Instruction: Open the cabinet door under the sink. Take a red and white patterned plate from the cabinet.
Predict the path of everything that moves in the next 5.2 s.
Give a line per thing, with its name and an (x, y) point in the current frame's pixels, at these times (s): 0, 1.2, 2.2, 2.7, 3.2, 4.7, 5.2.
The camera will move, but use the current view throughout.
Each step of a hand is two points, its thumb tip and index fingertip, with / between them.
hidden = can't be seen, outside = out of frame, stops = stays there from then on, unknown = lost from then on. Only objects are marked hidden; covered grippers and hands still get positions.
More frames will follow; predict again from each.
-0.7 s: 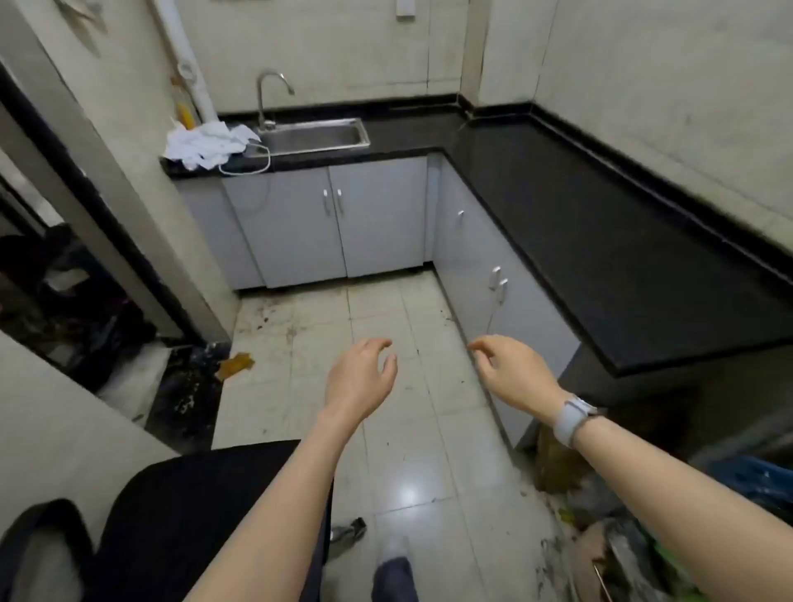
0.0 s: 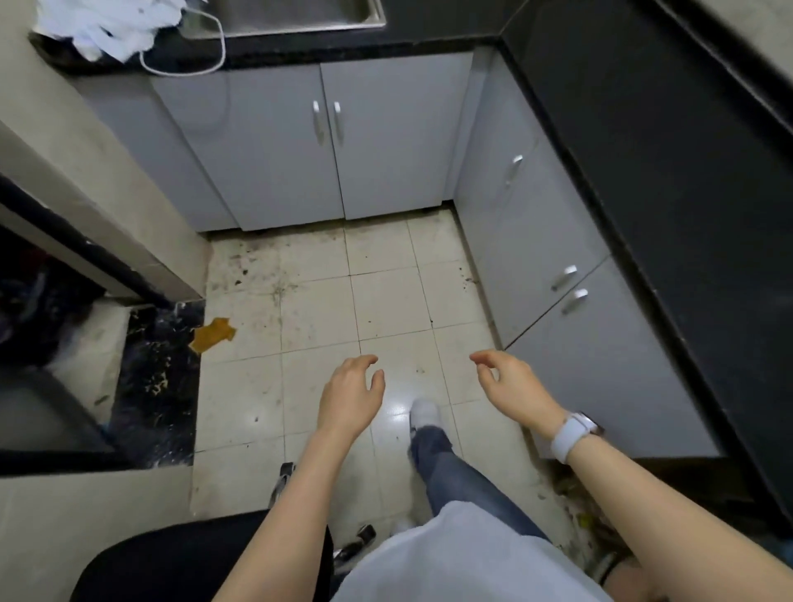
gray cabinet door: (488, 168) (488, 168) (470, 151) (449, 142) (428, 143) stops
red and white patterned plate: hidden hidden (527, 148) (527, 148) (527, 148) (472, 116) (520, 94)
left hand: (377, 373)/(374, 358) (475, 99)/(479, 105) (469, 156)/(476, 161) (420, 90)/(427, 88) (432, 105)/(445, 96) (436, 141)/(443, 143) (499, 109)/(513, 111)
right hand: (482, 369)/(471, 358) (506, 151)/(510, 161) (483, 152)/(492, 144) (412, 126)/(413, 121) (459, 150)/(458, 151) (460, 170)/(461, 167) (504, 162)/(507, 162)

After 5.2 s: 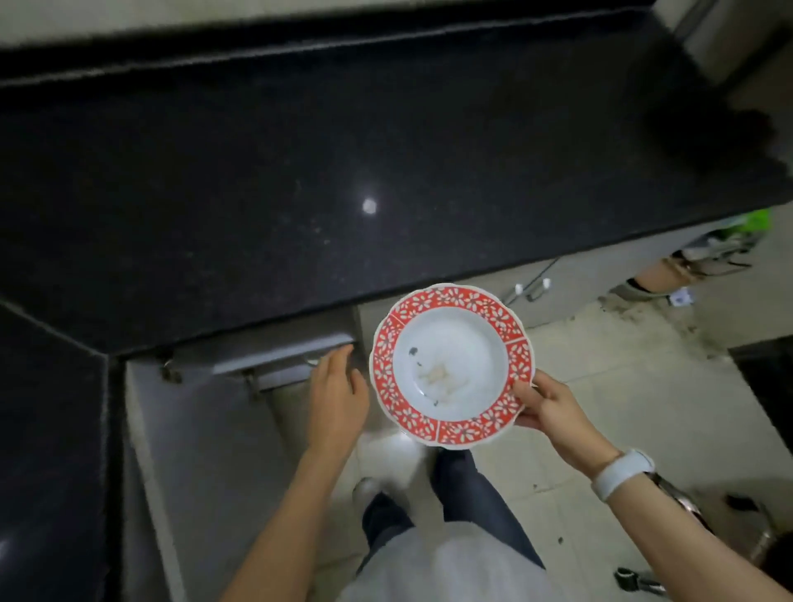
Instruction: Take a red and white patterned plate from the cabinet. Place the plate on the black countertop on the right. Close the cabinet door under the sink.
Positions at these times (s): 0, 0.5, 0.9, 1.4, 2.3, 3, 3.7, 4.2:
gray cabinet door: (208, 472) (208, 472) (208, 472) (208, 472) (208, 472) (208, 472) (208, 472) (215, 437)
red and white patterned plate: (451, 365) (711, 191) (792, 102) (729, 7) outside outside hidden hidden
left hand: (350, 377)/(344, 351) (557, 193)/(554, 169) (626, 139)/(620, 115) (612, 96)/(591, 75) (611, 99)/(588, 77) (588, 177)/(562, 177) outside outside
right hand: (507, 382)/(496, 375) (706, 254)/(693, 248) (761, 181)/(760, 171) (714, 79)/(701, 78) (676, 36)/(657, 52) (632, 153)/(614, 157) (357, 475)/(345, 483) (207, 543)/(154, 572)

